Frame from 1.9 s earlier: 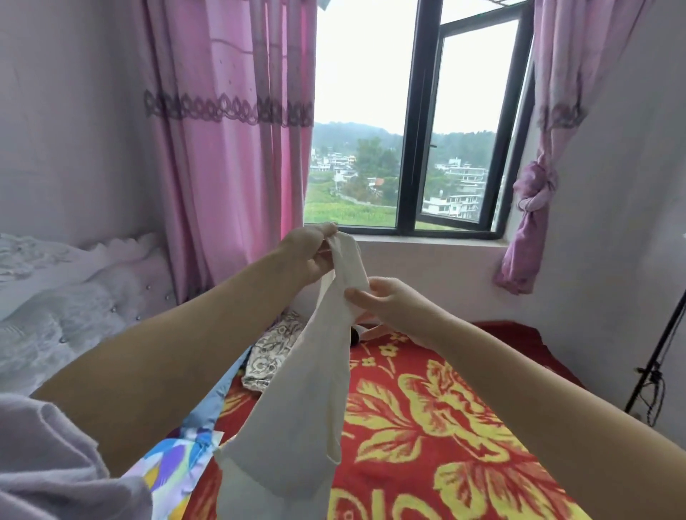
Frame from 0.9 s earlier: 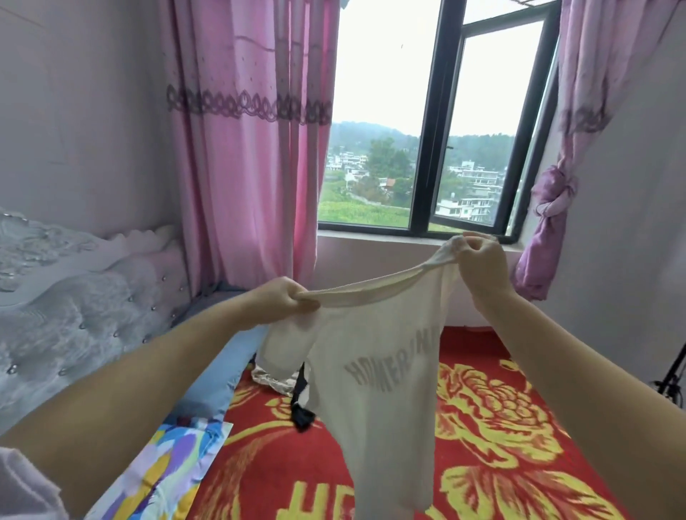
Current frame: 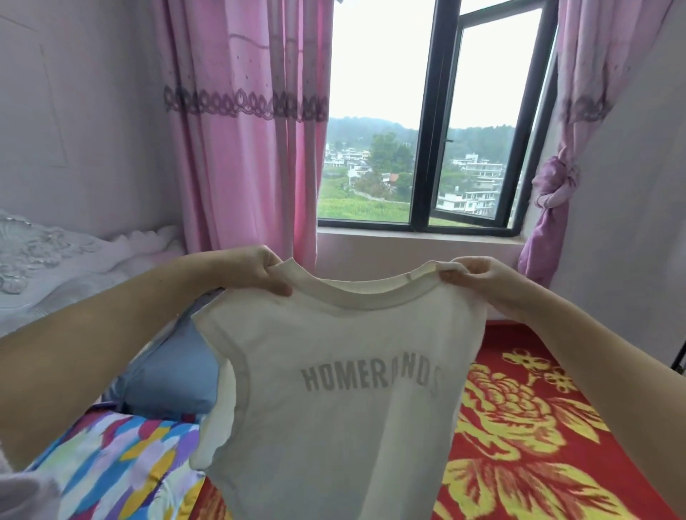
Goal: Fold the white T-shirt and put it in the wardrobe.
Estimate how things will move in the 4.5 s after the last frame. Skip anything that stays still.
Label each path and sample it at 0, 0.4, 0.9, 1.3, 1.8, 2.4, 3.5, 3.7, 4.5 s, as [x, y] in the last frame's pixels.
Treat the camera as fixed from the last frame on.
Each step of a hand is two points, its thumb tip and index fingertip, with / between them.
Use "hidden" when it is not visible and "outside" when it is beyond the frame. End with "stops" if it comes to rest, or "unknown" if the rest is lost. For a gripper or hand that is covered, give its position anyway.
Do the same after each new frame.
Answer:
white T-shirt: [343, 402] [361, 391] [367, 371] [381, 372] [381, 344] [362, 462] outside outside [357, 514]
left hand: [291, 291]/[283, 296] [303, 259]/[307, 276] [376, 248]/[379, 245] [373, 272]/[377, 267] [380, 224]/[375, 229] outside outside outside outside
right hand: [441, 274]/[439, 282] [432, 256]/[447, 279] [389, 281]/[371, 270] [413, 298]/[410, 296] [447, 244]/[435, 252] outside outside outside [376, 416]/[378, 419]

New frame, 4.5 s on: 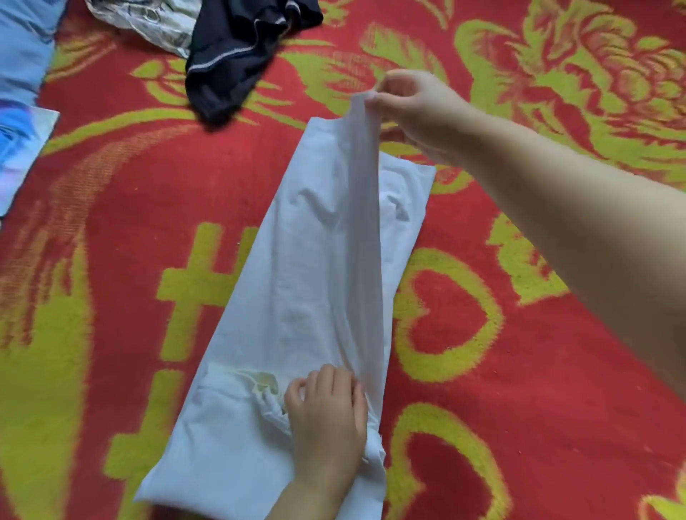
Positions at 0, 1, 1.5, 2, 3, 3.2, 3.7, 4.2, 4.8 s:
white T-shirt: [305, 311] [326, 308] [328, 302] [310, 389] [326, 336] [322, 355] [320, 369] [321, 371] [316, 351]
left hand: [357, 386]/[351, 396] [251, 477]/[269, 406] outside/[227, 457] outside [205, 491]/[255, 421] [204, 488]/[258, 438] [245, 312]/[249, 328] [253, 351]/[225, 300] [237, 395]/[286, 354]
right hand: [371, 105]/[376, 114] [330, 456]/[323, 399] outside/[280, 463] outside [336, 477]/[310, 412] [330, 516]/[299, 453] [382, 323]/[405, 318] [393, 357]/[423, 312] [347, 409]/[308, 359]

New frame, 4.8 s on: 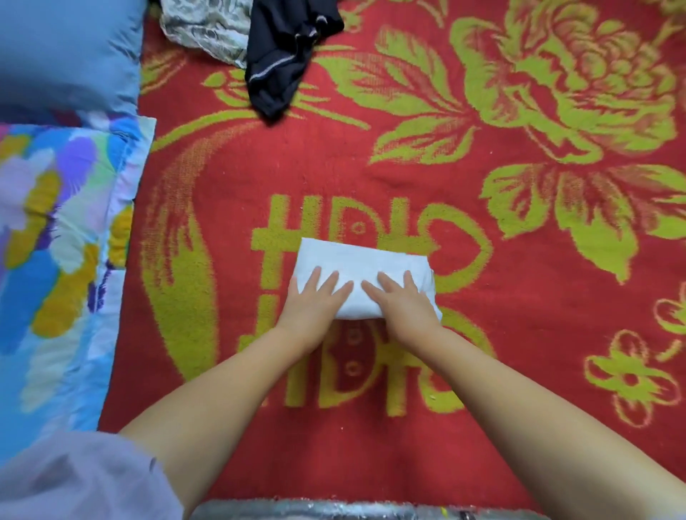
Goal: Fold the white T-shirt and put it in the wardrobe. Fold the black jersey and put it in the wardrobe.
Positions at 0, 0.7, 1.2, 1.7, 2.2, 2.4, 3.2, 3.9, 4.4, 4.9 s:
white T-shirt: [362, 279] outside hidden hidden outside outside outside outside outside hidden
left hand: [322, 299]/[349, 274] outside unknown
right hand: [392, 304]/[363, 278] outside unknown

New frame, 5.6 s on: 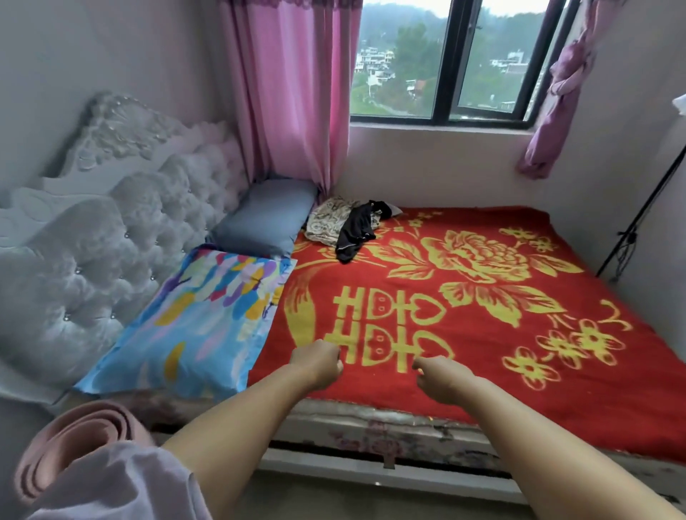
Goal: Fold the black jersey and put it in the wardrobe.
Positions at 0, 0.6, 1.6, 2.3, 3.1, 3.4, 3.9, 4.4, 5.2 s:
black jersey with white sleeves: [359, 226] [359, 226] [359, 226] [358, 267] [392, 227] [410, 212] [374, 223] [411, 210] [388, 214]
left hand: [337, 356]/[330, 366] [361, 288]/[357, 295] [349, 259]/[353, 247] [351, 313]/[354, 315] [381, 186]/[381, 191] [379, 208]/[375, 215] [399, 142]/[400, 152] [394, 154]/[398, 154] [385, 144]/[391, 145]
right hand: [417, 372]/[413, 364] [418, 295]/[414, 300] [367, 287]/[367, 281] [365, 295]/[368, 280] [398, 150]/[393, 158] [455, 101]/[446, 106] [393, 171]/[390, 159] [419, 129]/[410, 134] [433, 110]/[429, 118]

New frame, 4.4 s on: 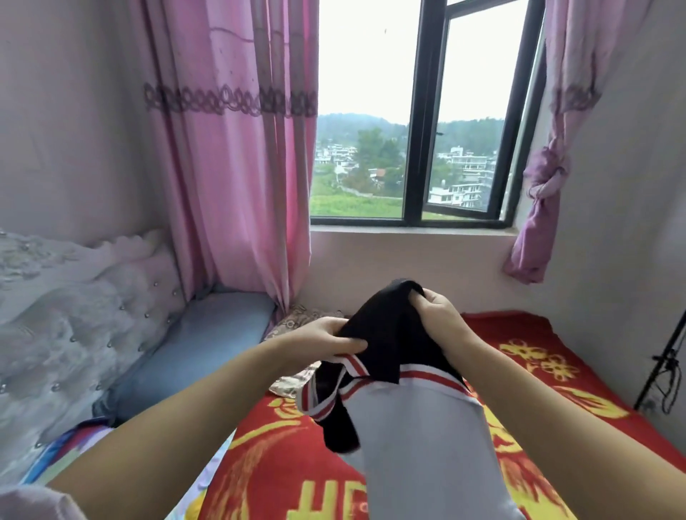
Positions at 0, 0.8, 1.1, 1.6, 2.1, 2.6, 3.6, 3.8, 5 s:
black jersey with white sleeves: [402, 402] [368, 421] [381, 399] [377, 415] [353, 404] [349, 385] [373, 403] [368, 401] [367, 387]
left hand: [367, 345]/[375, 339] [349, 326]/[361, 327] [293, 307]/[294, 317] [341, 291]/[308, 297] [328, 302]/[328, 301] [321, 225]/[326, 235] [381, 271]/[385, 284] [377, 270]/[391, 276] [397, 263]/[388, 270]
right hand: [406, 290]/[392, 298] [431, 269]/[426, 283] [464, 249]/[458, 260] [486, 286]/[480, 297] [478, 293]/[471, 300] [463, 297]/[454, 303] [394, 261]/[395, 276] [371, 299]/[376, 269] [403, 380]/[414, 337]

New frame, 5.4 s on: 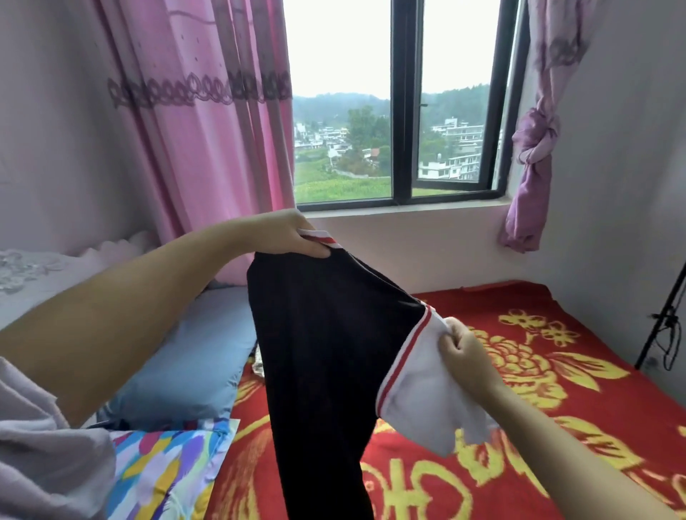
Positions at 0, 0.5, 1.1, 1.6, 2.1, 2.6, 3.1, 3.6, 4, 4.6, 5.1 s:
black jersey with white sleeves: [332, 375] [404, 379] [439, 378] outside outside outside [398, 510] outside outside outside [387, 518]
left hand: [328, 251]/[317, 260] [391, 263]/[383, 273] [347, 357]/[358, 353] outside outside outside outside outside outside outside outside
right hand: [439, 333]/[435, 339] [547, 349]/[538, 352] [521, 404]/[521, 395] outside outside [488, 458]/[496, 461] [477, 421]/[480, 418] [524, 482]/[526, 484] [495, 493]/[499, 467] outside outside

